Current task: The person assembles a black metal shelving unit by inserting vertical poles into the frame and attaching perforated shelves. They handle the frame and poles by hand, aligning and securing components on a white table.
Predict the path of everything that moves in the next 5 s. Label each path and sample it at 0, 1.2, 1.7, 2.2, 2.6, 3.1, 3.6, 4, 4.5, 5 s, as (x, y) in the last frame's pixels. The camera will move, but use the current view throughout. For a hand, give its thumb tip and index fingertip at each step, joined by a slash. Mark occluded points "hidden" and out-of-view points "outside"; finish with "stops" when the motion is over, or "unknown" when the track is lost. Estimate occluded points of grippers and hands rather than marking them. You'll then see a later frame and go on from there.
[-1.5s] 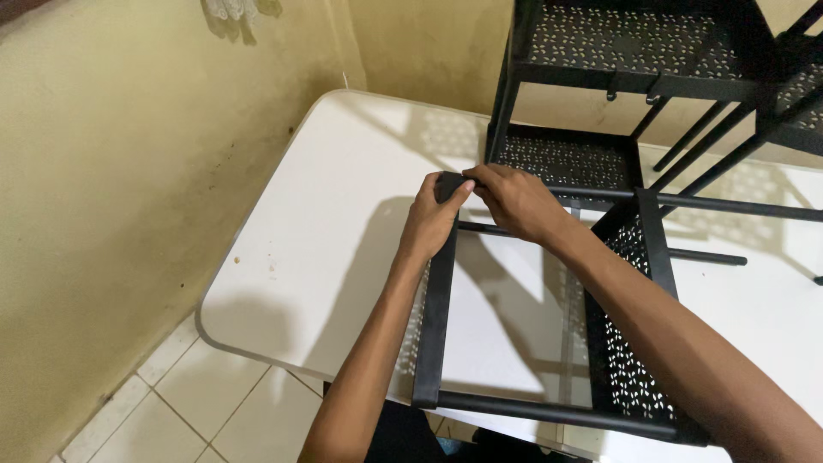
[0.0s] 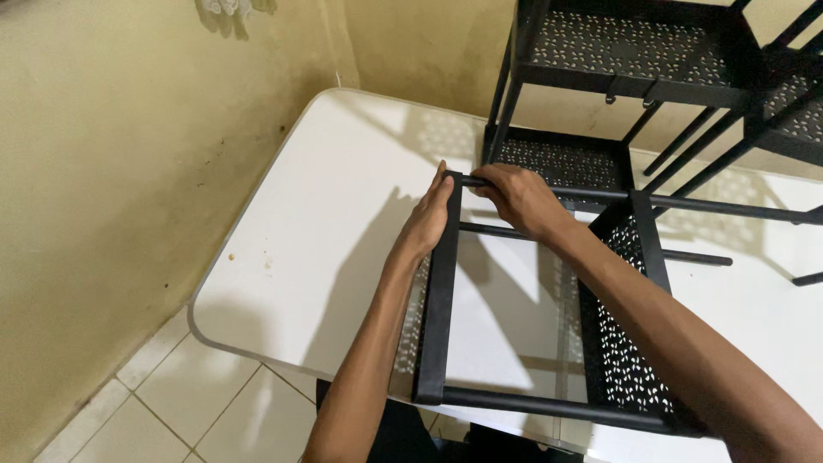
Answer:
black two-tier rack section with legs: (602, 302) (612, 306) (614, 299) (618, 295) (619, 300) (617, 298) (610, 301) (611, 297) (609, 304) (614, 305)
left hand: (446, 179)/(442, 165) (440, 252)/(442, 224) (442, 250)/(449, 226) (444, 253)/(446, 231) (445, 251)/(447, 229) (447, 241)/(443, 224) (443, 235)/(452, 224) (429, 220)/(444, 236) (426, 245)/(440, 227) (438, 239)/(441, 227)
right hand: (478, 191)/(477, 178) (506, 236)/(486, 219) (490, 237)/(488, 226) (495, 235)/(490, 225) (509, 235)/(503, 231) (462, 221)/(458, 226) (461, 239)/(456, 233) (459, 245)/(461, 239) (464, 243)/(459, 232) (467, 241)/(460, 230)

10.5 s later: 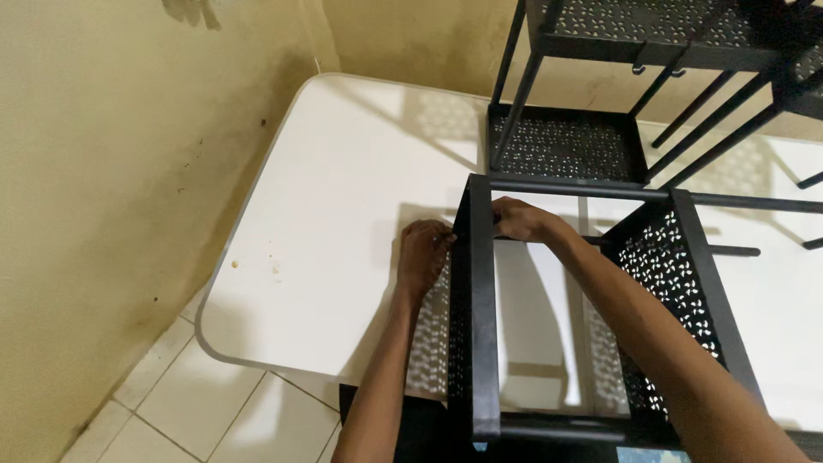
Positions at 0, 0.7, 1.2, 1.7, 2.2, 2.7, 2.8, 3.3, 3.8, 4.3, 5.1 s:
black two-tier rack section with legs: (646, 301) (639, 295) (643, 294) (648, 293) (667, 298) (668, 305) (667, 305) (653, 296) (681, 311) (807, 342) (661, 248)
left hand: (453, 237)/(450, 235) (452, 232)/(444, 207) (436, 242)/(443, 222) (447, 245)/(451, 233) (424, 319)/(439, 310) (488, 429)/(468, 378) (480, 425)/(461, 379) (455, 402)/(449, 392) (434, 399)/(388, 372) outside/(315, 372) (529, 146)/(430, 91)
right hand: (484, 238)/(479, 229) (481, 241)/(471, 219) (478, 242)/(481, 233) (494, 238)/(484, 233) (605, 368)/(575, 310) (737, 428)/(750, 387) (728, 432)/(746, 387) (677, 436)/(678, 408) (708, 430)/(718, 413) outside outside

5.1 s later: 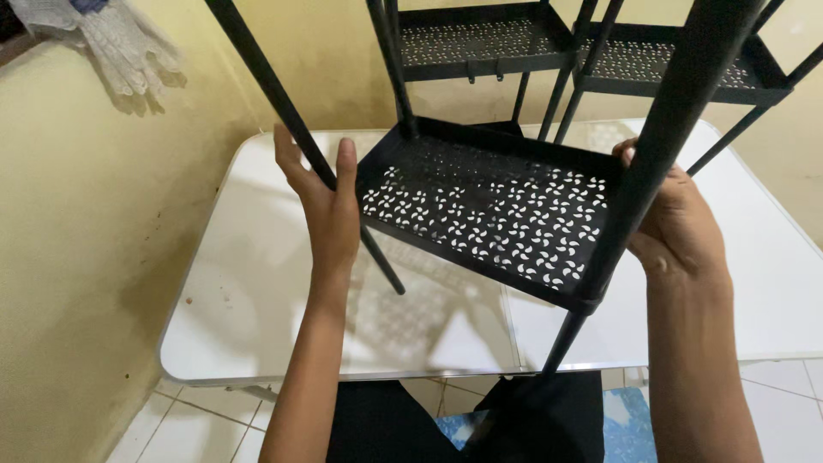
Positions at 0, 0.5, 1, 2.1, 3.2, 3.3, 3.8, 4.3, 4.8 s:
black two-tier rack section with legs: (486, 206) (489, 200) (491, 196) (494, 191) (501, 189) (502, 190) (500, 189) (497, 195) (423, 192)
left hand: (344, 145)/(282, 123) (364, 213)/(358, 187) (388, 272)/(399, 272) (400, 301)/(396, 297) (404, 306)/(399, 300) (404, 307)/(399, 302) (403, 304)/(398, 312) (395, 306)/(395, 309) (339, 316)/(340, 314)
right hand: (628, 153)/(622, 155) (605, 151)/(599, 143) (647, 314)/(609, 250) (543, 300)/(540, 294) (543, 304)/(541, 301) (542, 304)/(541, 302) (543, 304)/(541, 301) (551, 305)/(546, 302) (497, 298)/(497, 290)

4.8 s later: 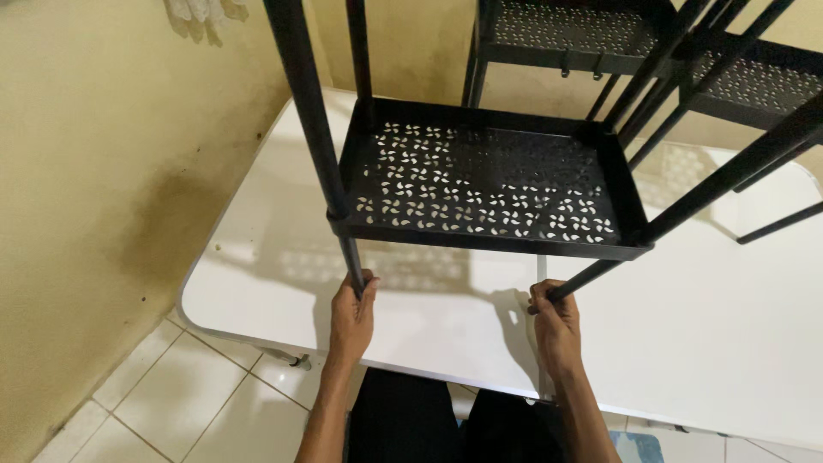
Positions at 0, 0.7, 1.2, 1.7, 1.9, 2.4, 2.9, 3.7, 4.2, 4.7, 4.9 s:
black two-tier rack section with legs: (486, 174) (384, 106) (375, 51) (375, 35) (372, 37) (371, 33) (376, 24) (374, 24) (375, 19) (372, 15) (370, 7)
left hand: (376, 282)/(376, 280) (324, 250)/(295, 230) (309, 189)/(289, 177) (311, 157)/(293, 142) (310, 160)/(295, 144) (309, 156)/(298, 148) (312, 152)/(310, 152) (311, 152)/(305, 152) (312, 158)/(303, 153) (309, 163)/(300, 158) (331, 173)/(299, 158)
right hand: (538, 299)/(540, 290) (459, 240)/(460, 239) (446, 196)/(447, 198) (442, 168)/(448, 168) (443, 172)/(455, 169) (447, 176)/(452, 170) (447, 173)/(450, 165) (448, 174)/(455, 168) (502, 188)/(511, 158) (505, 185)/(510, 164) (506, 186)/(509, 169)

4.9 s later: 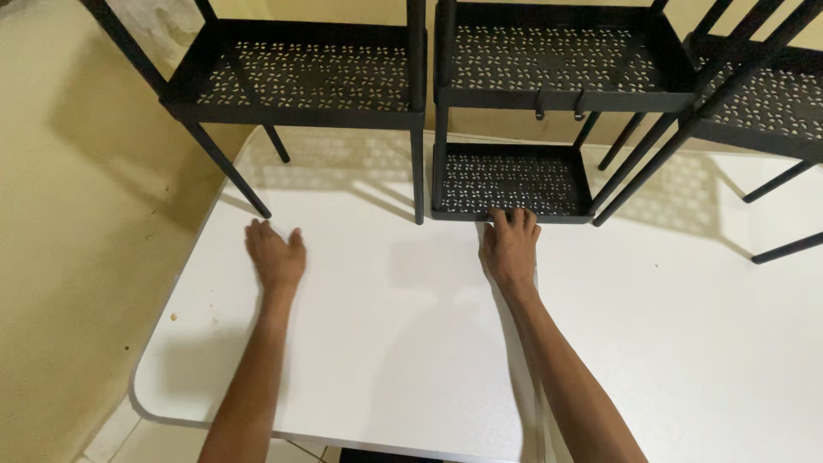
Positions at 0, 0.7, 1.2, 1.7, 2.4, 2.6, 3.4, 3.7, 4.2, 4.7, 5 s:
black rack section with hooks: (543, 103) (541, 113) (551, 121) (550, 118) (535, 104) (537, 105) (552, 128) stops
black two-tier rack section with legs: (765, 98) (765, 98) (765, 98) (765, 98) (765, 98) (792, 86) (817, 168) outside (818, 313) (724, 329) (678, 342)
left hand: (296, 229)/(258, 217) (417, 212)/(414, 205) (425, 235)/(409, 209) (436, 251)/(425, 228) (482, 252)/(476, 222) (506, 244)/(498, 208) (498, 243)/(491, 210) (491, 250)/(481, 214) (535, 337)/(553, 286) (598, 453)/(608, 395) outside/(554, 458)
right hand: (489, 230)/(491, 211) (489, 228)/(493, 225) (486, 235)/(495, 230) (485, 236)/(493, 227) (637, 169)/(655, 160) (639, 152)/(620, 155) (744, 288)/(711, 285) (791, 382)/(738, 365) outside outside outside

